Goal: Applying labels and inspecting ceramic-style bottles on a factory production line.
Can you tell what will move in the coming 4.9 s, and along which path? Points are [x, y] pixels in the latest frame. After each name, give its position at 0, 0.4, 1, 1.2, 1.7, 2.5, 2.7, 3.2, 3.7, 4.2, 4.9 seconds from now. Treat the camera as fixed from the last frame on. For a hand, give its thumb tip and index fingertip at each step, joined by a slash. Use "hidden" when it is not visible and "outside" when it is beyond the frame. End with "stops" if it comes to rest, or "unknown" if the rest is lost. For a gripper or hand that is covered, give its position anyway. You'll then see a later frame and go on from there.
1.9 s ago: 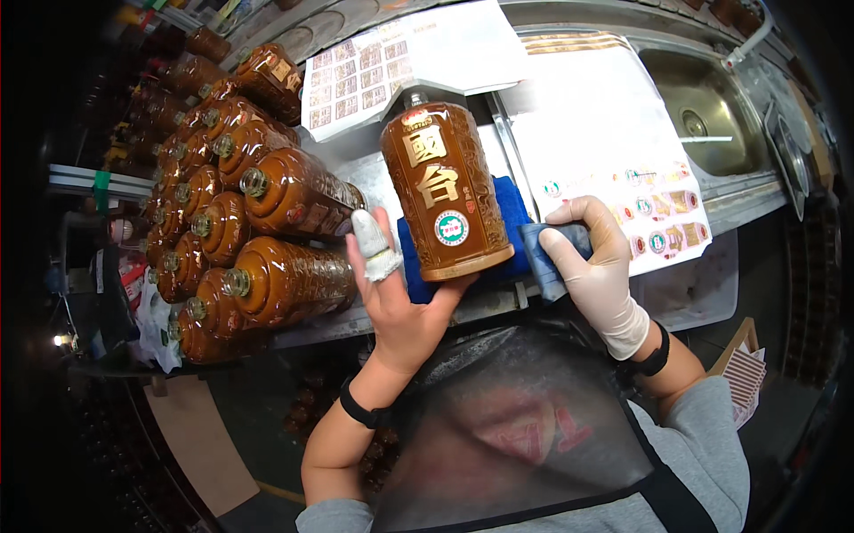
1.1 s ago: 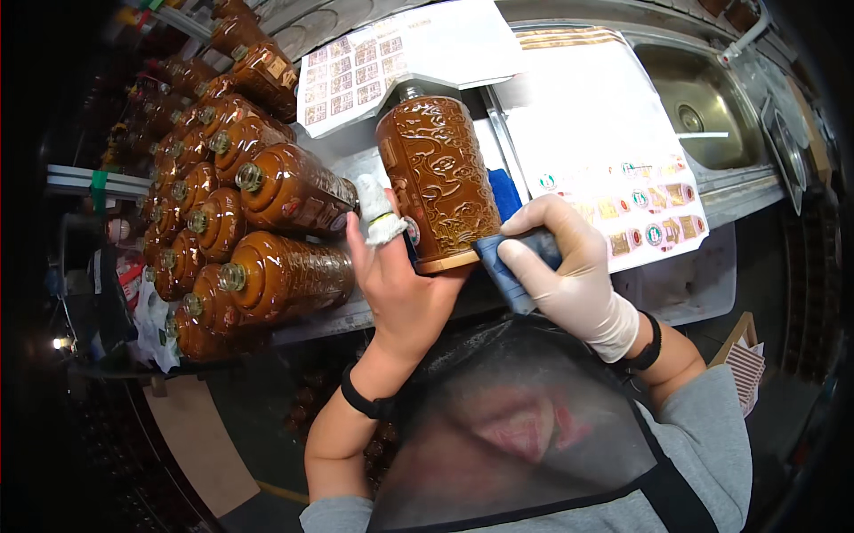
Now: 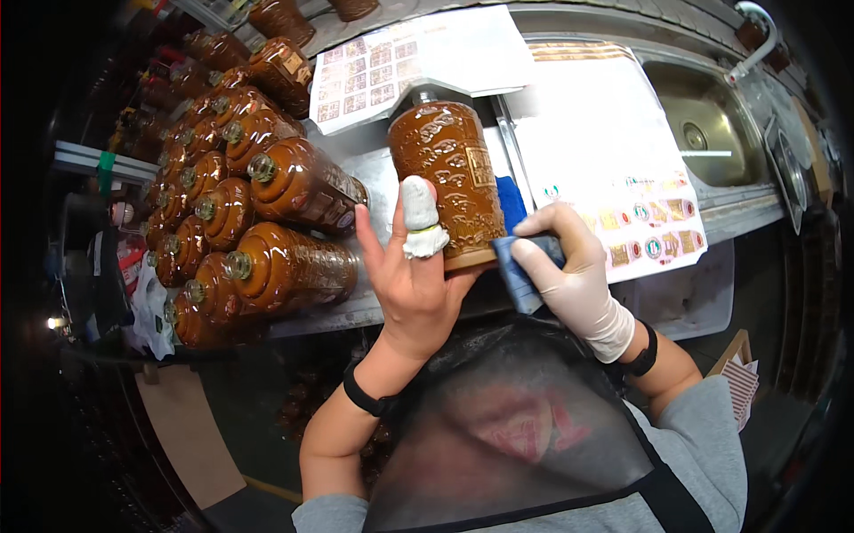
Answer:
dark blue squeegee pad: [524, 269] [522, 270] [539, 266] [543, 263] [544, 262] [538, 294] [539, 294] [539, 294] [567, 289] [550, 329] [556, 295]
left hand: [483, 258]/[433, 188] [477, 260]/[430, 195] [469, 260]/[417, 197] [503, 269]/[473, 194] [488, 261]/[451, 193] [470, 302]/[463, 261] [455, 305]/[451, 267] [453, 305]/[448, 264] [479, 294]/[472, 248] [451, 300]/[441, 255] [522, 248]/[498, 244]
right hand: [522, 248]/[527, 237] [525, 249]/[530, 238] [539, 245]/[546, 234] [538, 235]/[542, 225] [538, 237]/[545, 229] [504, 245]/[522, 247] [506, 245]/[524, 246] [507, 243]/[523, 245] [554, 238]/[550, 223] [542, 286]/[533, 261] [548, 255]/[540, 219]

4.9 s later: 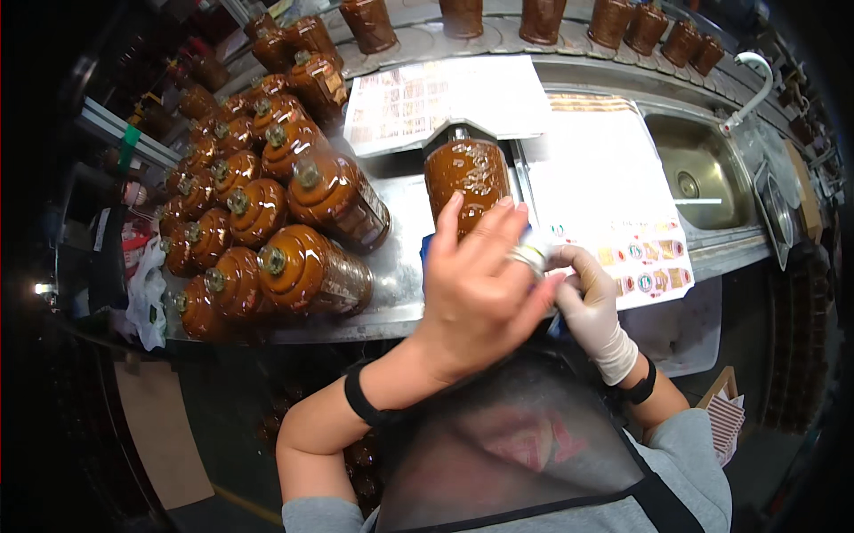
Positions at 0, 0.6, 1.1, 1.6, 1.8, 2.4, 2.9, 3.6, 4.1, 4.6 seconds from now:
brown embossed bottle with gold characters: [470, 189] [486, 206] [525, 242] [300, 426] outside outside outside hidden hidden hidden
left hand: [537, 270]/[517, 266] [477, 120]/[449, 125] [451, 120]/[438, 134] [237, 473]/[228, 460] outside outside outside outside [250, 426]/[235, 417] [195, 298]/[187, 296]
right hand: [553, 284]/[547, 252] [526, 262]/[524, 212] [586, 287]/[604, 207] [403, 320]/[312, 283] [366, 370]/[313, 388] [442, 288]/[437, 277] [444, 233]/[438, 223] [490, 254]/[481, 249] [435, 371]/[437, 358] [528, 286]/[523, 287]

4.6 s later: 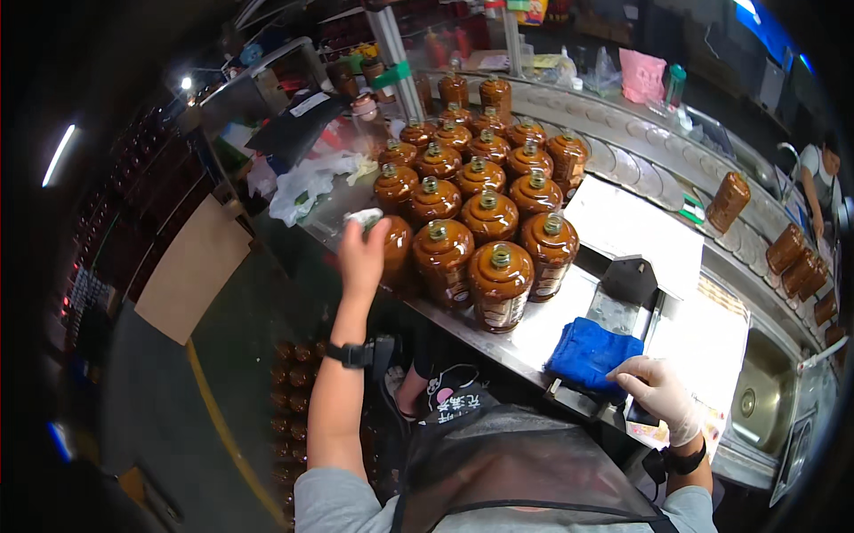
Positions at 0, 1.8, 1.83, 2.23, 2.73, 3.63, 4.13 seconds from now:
brown embossed bottle with gold characters: [392, 251] [603, 332] [603, 332] [599, 328] stops
dark blue squeegee pad: hidden hidden hidden hidden [694, 320] [704, 337] [689, 356]
gold decal strip: hidden hidden hidden hidden [702, 296] [691, 300] [683, 315]
left hand: [383, 224]/[374, 217] [603, 267]/[606, 273] [603, 268]/[606, 272] [593, 293]/[596, 289] stops
right hand: [620, 379]/[614, 380] [603, 391]/[630, 348] [603, 389]/[630, 347] [623, 383]/[639, 351] [698, 295]/[697, 290] [704, 309]/[704, 310] [688, 325]/[687, 323]

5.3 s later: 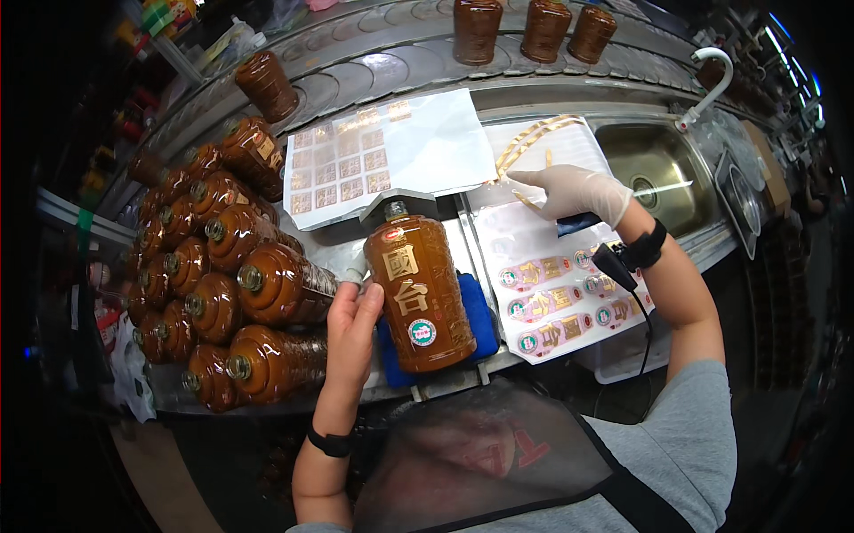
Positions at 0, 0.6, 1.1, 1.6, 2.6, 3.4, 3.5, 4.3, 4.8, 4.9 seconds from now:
dark blue squeegee pad: [576, 224] [599, 285] [599, 361] [548, 373] [526, 375] [523, 375] [522, 376] stops
gold decal strip: [523, 199] [532, 302] [507, 350] [448, 354] stops
left hand: [373, 285]/[377, 262] [491, 296]/[498, 244] [468, 366]/[458, 313] [408, 357]/[388, 311] [419, 353]/[387, 295] [428, 359]/[397, 297] [430, 360]/[398, 297] [435, 357]/[403, 299] [442, 353]/[408, 317] [436, 354]/[406, 312]
right hand: [548, 210]/[508, 172] [570, 297]/[529, 271] [537, 343]/[519, 326] [491, 344]/[495, 348] [469, 349]/[493, 337] [468, 347]/[489, 333] stops

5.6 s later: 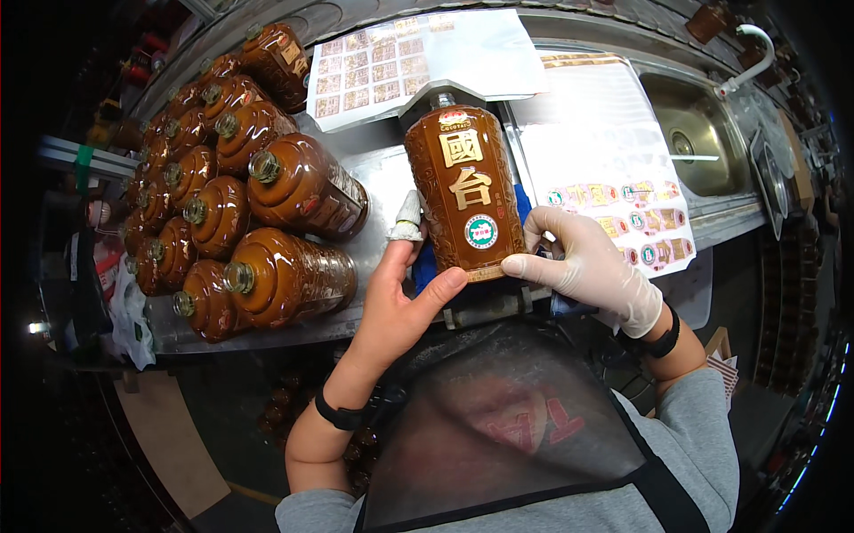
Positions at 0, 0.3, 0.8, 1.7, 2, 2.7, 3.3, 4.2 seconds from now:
brown embossed bottle with gold characters: [464, 188] [464, 188] [467, 188] [477, 188] [480, 186] stops
gold decal strip: [486, 273] [488, 271] [483, 273] [495, 269] [500, 267] [504, 264] [509, 262] [501, 264]
left hand: [465, 271]/[432, 209] [472, 269]/[436, 205] [442, 263]/[431, 218] [449, 271]/[433, 204] [453, 270]/[438, 209] [460, 268]/[439, 210] [475, 343]/[462, 307] [465, 348]/[452, 287]
right hand: [508, 267]/[535, 255] [506, 267]/[533, 253] [511, 266]/[540, 250] [528, 260]/[544, 243] [528, 257]/[546, 241] [524, 254]/[542, 240] stops

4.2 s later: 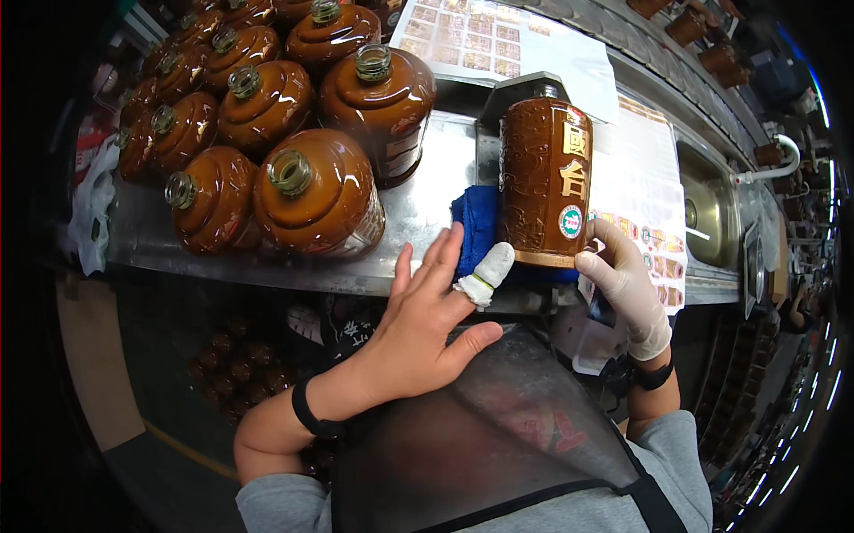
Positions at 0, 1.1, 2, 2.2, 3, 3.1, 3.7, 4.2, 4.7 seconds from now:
dark blue squeegee pad: [600, 306] [596, 309] [607, 302] [612, 310] [617, 324] [614, 322] [622, 323] [606, 319] [612, 322]
gold decal strip: [544, 260] [544, 260] [531, 261] [529, 261] [550, 264] [552, 263] [552, 264] [568, 262] [546, 263]
left hand: [490, 334]/[492, 269] [504, 328]/[512, 257] [553, 268]/[570, 217] [532, 264]/[538, 178] [494, 299]/[516, 250] [496, 300]/[522, 252] [486, 304]/[509, 255] [524, 294]/[556, 259] [529, 263]/[555, 191]
right hand: [569, 255]/[576, 246] [561, 258]/[573, 250] [583, 249]/[570, 245] [580, 262]/[570, 255] [587, 266]/[581, 267] [585, 263]/[583, 269] [592, 264]/[588, 268] [578, 261]/[575, 266] [584, 268]/[580, 269]

